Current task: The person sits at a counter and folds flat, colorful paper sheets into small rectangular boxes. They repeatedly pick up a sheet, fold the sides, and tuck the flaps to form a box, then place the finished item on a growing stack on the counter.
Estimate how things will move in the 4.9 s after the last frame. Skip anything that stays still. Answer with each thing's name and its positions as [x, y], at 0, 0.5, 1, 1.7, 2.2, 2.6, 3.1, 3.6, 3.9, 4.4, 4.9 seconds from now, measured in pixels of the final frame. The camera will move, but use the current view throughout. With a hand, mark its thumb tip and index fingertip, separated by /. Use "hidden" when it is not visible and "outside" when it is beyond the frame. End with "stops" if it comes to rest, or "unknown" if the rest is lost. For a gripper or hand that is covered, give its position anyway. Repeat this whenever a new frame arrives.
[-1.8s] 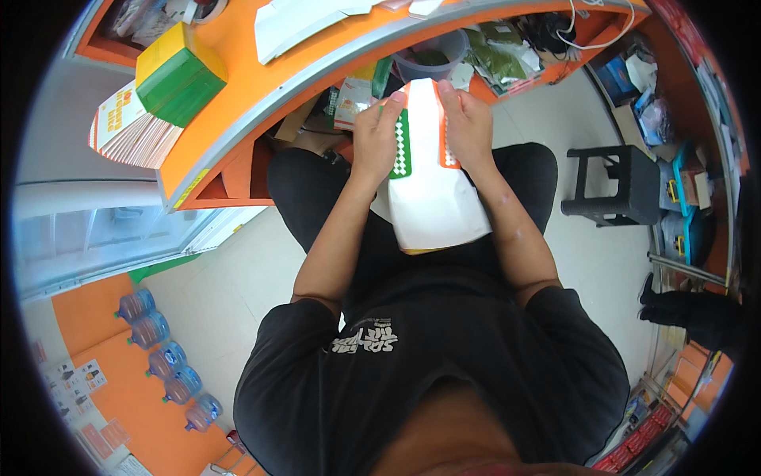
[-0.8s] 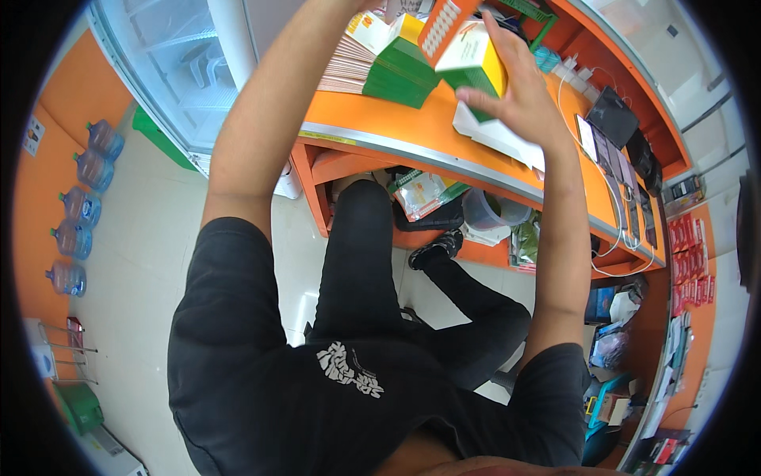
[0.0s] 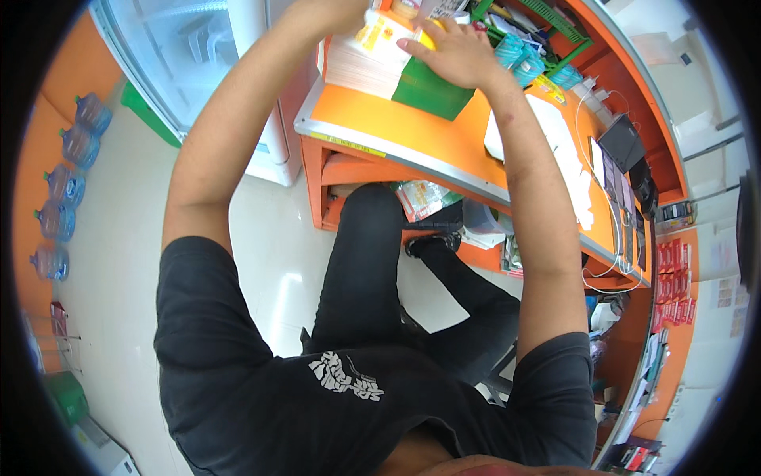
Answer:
yellow, green and white paper food box: [410, 36] [414, 46] [417, 57] [412, 45] [432, 35] stops
yellow, green and white paper food box: [553, 145] [553, 145] [553, 145] [553, 145] [541, 157] [538, 166] [587, 128] [576, 302] [514, 302] [507, 307] [499, 305]
left hand: [355, 21]/[345, 1] [393, 42]/[391, 29] [390, 43]/[381, 31] [391, 38]/[393, 23] outside [518, 157]/[503, 123] [552, 123]/[555, 98] [594, 278]/[590, 264] [504, 291]/[501, 282] [496, 295]/[493, 289] [490, 292]/[484, 285]
right hand: [399, 45]/[416, 16] [402, 42]/[423, 12] [413, 18]/[433, 16] [490, 28]/[485, 14] [511, 172]/[511, 155] [522, 152]/[514, 148] [599, 121]/[596, 106] [590, 310]/[599, 304] [511, 303]/[518, 299] [497, 302]/[504, 299] [492, 299]/[499, 295]

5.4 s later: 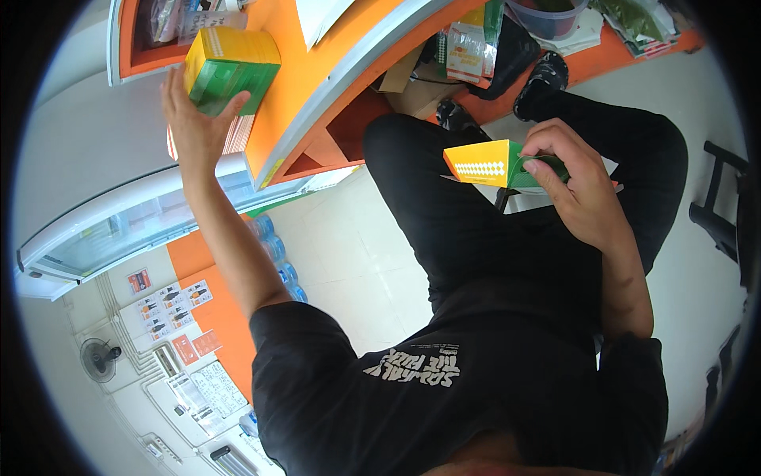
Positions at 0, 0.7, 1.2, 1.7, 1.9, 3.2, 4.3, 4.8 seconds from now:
yellow, green and white paper food box: [197, 65] [203, 58] [205, 56] [211, 77] stops
yellow, green and white paper food box: [511, 170] [506, 150] [510, 148] [517, 147] [519, 145] [526, 164] [515, 171] [525, 204]
left hand: [242, 87]/[186, 60] [262, 81]/[203, 63] [272, 73]/[211, 55] [217, 48]/[195, 49] [208, 37]/[200, 36] [201, 43]/[202, 39] [497, 152]/[504, 143] [514, 163]/[523, 161]
right hand: [534, 164]/[533, 155] [528, 142]/[528, 135] [534, 138]/[533, 130] [537, 130]/[535, 121] [540, 130]/[538, 121] [566, 132]/[566, 122] [527, 164]/[525, 158] [529, 177]/[525, 154]

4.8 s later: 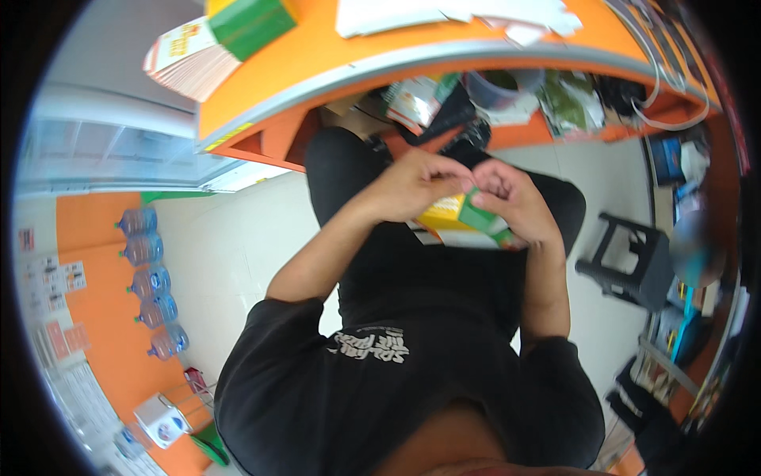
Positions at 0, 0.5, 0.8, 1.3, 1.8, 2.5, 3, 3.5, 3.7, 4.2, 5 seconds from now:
yellow, green and white paper food box: [464, 219] [478, 206] [472, 178] [457, 149] [462, 141] [444, 154] [490, 116] [489, 139] [486, 153] [482, 154] [491, 145]
left hand: [463, 185]/[467, 186] [429, 187]/[440, 182] [449, 148]/[459, 144] [443, 146]/[443, 132] [459, 163]/[462, 147] [481, 172]/[482, 152] [488, 124]/[489, 114] [489, 120]/[492, 116] [497, 135]/[495, 119] [509, 163]/[508, 150] [504, 144]/[511, 143]
right hand: [471, 198]/[469, 182] [519, 174]/[513, 157] [484, 177]/[514, 151] [483, 156]/[484, 144] [478, 161]/[480, 150] [488, 172]/[484, 160] [487, 167]/[507, 150] [493, 158]/[511, 145] [509, 152]/[513, 152] [531, 145]/[529, 143] [512, 144]/[514, 143]

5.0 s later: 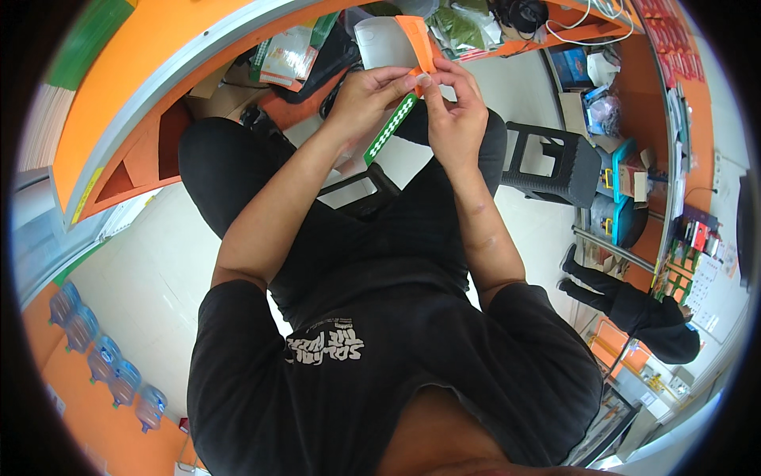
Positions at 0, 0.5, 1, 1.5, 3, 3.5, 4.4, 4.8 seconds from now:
yellow, green and white paper food box: [396, 83] [410, 122] [370, 81] [385, 88] [345, 81] [357, 67] [396, 91] [398, 91]
left hand: [411, 78]/[417, 76] [397, 68]/[408, 75] [432, 106]/[428, 87] [390, 61]/[397, 62] [390, 83]/[387, 64] [405, 85]/[400, 80] [400, 77]/[396, 70] [407, 83]/[404, 71]
right hand: [424, 78]/[426, 75] [448, 106]/[469, 64] [405, 104]/[427, 68] [427, 84]/[440, 80] [420, 83]/[420, 68] [404, 102]/[429, 74] [434, 79]/[432, 67] [429, 83]/[426, 70]

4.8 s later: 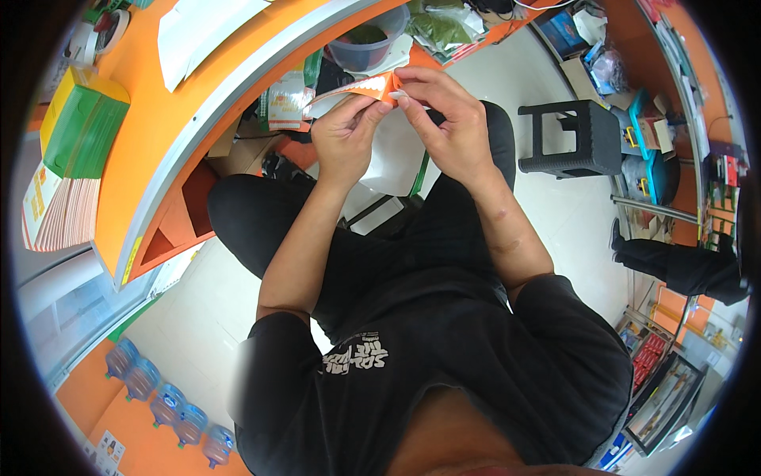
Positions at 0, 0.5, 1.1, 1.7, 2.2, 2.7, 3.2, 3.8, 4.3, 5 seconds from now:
yellow, green and white paper food box: [380, 117] [356, 114] [402, 153] [407, 139] [400, 96] [398, 92] [396, 104] [392, 140] [375, 156] [408, 190]
left hand: [387, 106]/[383, 95] [391, 108]/[388, 91] [407, 159]/[408, 147] [410, 131]/[403, 114] [373, 96]/[369, 93] [381, 111]/[380, 100] [382, 118]/[383, 108] [378, 132]/[381, 122] [345, 104]/[338, 113] [366, 108]/[382, 127]
right hand: [403, 102]/[398, 90] [398, 110]/[395, 95] [425, 83]/[425, 76] [403, 107]/[391, 101] [409, 109]/[411, 102] [402, 114]/[405, 107] [398, 119]/[400, 112] [388, 137]/[387, 134] [394, 104]/[389, 91] [416, 95]/[408, 116]

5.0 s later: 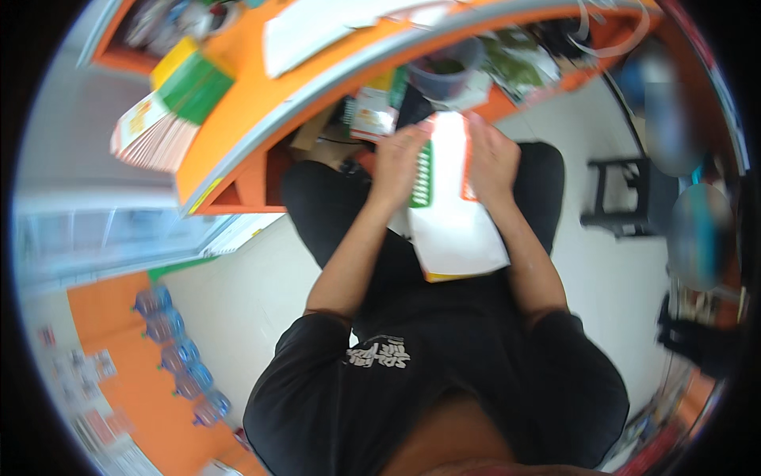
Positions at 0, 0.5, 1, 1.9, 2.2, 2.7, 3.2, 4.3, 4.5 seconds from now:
yellow, green and white paper food box: [452, 200] [409, 168] [259, 87] [176, 95] [182, 102] [191, 95] [191, 94] [194, 85] [199, 83]
stack of nested paper boxes: [172, 107] [172, 107] [172, 107] [172, 107] [172, 107] [172, 107] [172, 107] [198, 112] [206, 107]
left hand: [425, 122]/[439, 142] [293, 147]/[344, 115] [168, 58]/[196, 43] [137, 119]/[128, 113] [171, 100]/[167, 94] [180, 105]/[171, 93] [178, 94]/[183, 84] [178, 92]/[178, 88] [183, 91]/[183, 85]
right hand: [470, 118]/[464, 138] [474, 149]/[424, 156] [301, 146]/[259, 43] [164, 98]/[163, 64] [163, 100]/[163, 66] [160, 92]/[167, 64] [158, 95]/[176, 61] [153, 75]/[178, 59] [167, 58]/[189, 50]

